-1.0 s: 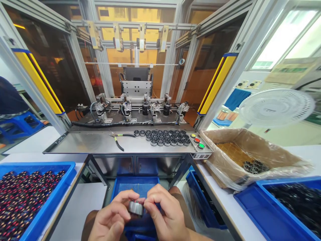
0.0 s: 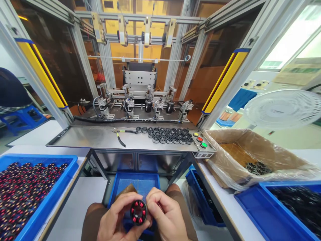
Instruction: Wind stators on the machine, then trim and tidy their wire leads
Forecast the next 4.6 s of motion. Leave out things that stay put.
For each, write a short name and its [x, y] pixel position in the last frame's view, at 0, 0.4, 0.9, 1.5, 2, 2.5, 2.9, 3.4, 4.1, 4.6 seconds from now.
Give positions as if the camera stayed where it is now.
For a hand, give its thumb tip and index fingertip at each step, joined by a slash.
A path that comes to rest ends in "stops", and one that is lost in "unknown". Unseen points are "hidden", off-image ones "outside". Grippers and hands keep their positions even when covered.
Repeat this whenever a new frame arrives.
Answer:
wound stator with red coils: [138, 211] [140, 209] [139, 212] [140, 213] [144, 217] [144, 212] [141, 208] [139, 202] [134, 195] [138, 203]
right hand: [150, 200]/[150, 213] [146, 198]/[146, 211] [146, 197]/[146, 210] [148, 199]/[148, 211] [156, 216]/[152, 218] [153, 228]/[150, 204] [154, 204]/[150, 209] [151, 202]/[147, 209] [149, 189]/[147, 200] [150, 196]/[148, 204]

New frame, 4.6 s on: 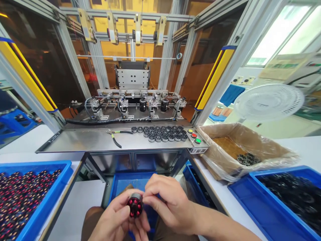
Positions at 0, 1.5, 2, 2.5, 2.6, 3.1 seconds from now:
wound stator with red coils: [135, 204] [130, 192] [130, 196] [138, 200] [134, 199] [132, 203]
left hand: [130, 204]/[143, 198] [128, 202]/[123, 190] unknown
right hand: [146, 197]/[145, 204] [137, 202]/[137, 210] [138, 198]/[130, 205] [143, 209]/[142, 188] [150, 205]/[144, 184] [140, 203]/[147, 210]

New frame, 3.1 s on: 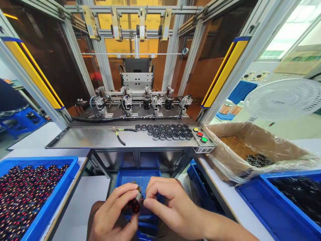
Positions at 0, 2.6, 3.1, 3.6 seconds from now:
wound stator with red coils: [136, 200] hidden [85, 215] [110, 206]
wire cutters with green-black handles: [119, 133] [115, 134] [118, 138] [137, 227]
right hand: [143, 201]/[150, 208] [115, 141]/[118, 130] [122, 139]/[120, 140] outside/[129, 216]

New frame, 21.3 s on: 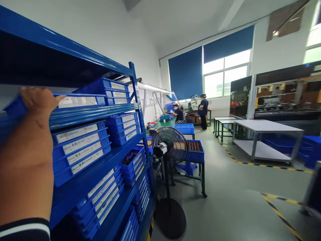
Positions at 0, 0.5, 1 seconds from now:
blue plastic tray with white label: [63, 103] outside outside

